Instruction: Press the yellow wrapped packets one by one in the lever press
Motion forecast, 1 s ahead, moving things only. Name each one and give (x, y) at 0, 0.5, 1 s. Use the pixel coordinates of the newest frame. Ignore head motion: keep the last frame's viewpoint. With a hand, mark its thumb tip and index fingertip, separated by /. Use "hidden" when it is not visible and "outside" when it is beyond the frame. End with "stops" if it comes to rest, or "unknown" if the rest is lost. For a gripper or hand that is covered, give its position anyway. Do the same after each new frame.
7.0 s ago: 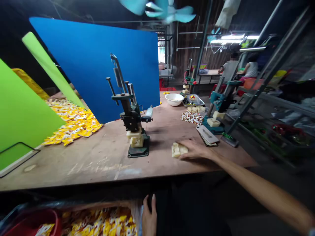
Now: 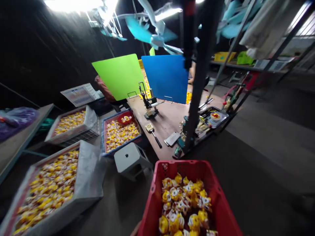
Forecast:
red plastic basket: hidden (134, 162) (150, 122)

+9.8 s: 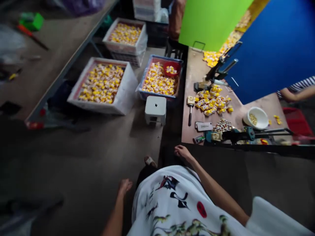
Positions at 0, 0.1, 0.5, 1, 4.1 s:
left hand: (129, 166)/(128, 167) (126, 153)/(125, 154) (152, 112)/(150, 112) (198, 94)/(203, 92) (194, 64)/(191, 67)
right hand: (173, 148)/(174, 149) (179, 143)/(179, 144) (186, 115)/(189, 115) (189, 112)/(191, 110) (193, 93)/(195, 95)

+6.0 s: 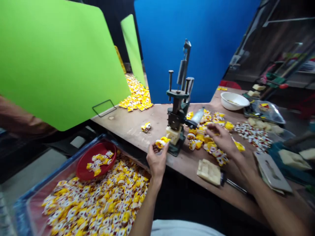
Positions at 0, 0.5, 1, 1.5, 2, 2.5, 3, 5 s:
press lever with white handle: (197, 117) (197, 117) (197, 117) (198, 112) (198, 111) (197, 117) stops
yellow wrapped packet: (161, 142) (152, 122) stops
yellow wrapped packet: hidden (190, 148) (167, 138) (170, 137) (169, 139) (148, 136) (139, 125) (139, 125)
yellow wrapped packet: hidden hidden hidden hidden hidden (191, 135) (176, 144) (146, 128)
left hand: (165, 142)/(157, 140) (166, 146)/(158, 135) (170, 145)/(163, 139) (179, 140)/(162, 130) (173, 139)/(168, 137) (153, 136)/(147, 134) (181, 162)/(174, 145) (146, 132)/(142, 131)
right hand: (204, 125)/(205, 124) (192, 152)/(189, 145) (191, 139)/(188, 140) (213, 86)/(203, 100) (222, 81)/(201, 96) (191, 136)/(192, 134) (178, 149)/(178, 149) (210, 145)/(210, 142)

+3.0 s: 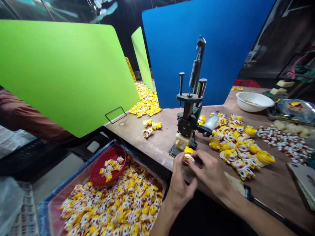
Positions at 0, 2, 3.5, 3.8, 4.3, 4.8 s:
press lever with white handle: (211, 123) (211, 123) (201, 131) (212, 124) stops
yellow wrapped packet: (188, 155) (155, 135) stops
yellow wrapped packet: hidden (228, 156) hidden (175, 144) (156, 139) (156, 139)
yellow wrapped packet: hidden hidden hidden hidden (210, 153) (180, 143)
left hand: (195, 175)/(186, 155) (155, 139)/(151, 137) unknown
right hand: (190, 159)/(190, 160) (229, 156)/(228, 152) (228, 104)/(206, 130) (227, 109)/(220, 119) (210, 155)/(206, 145) (206, 152)/(203, 150)

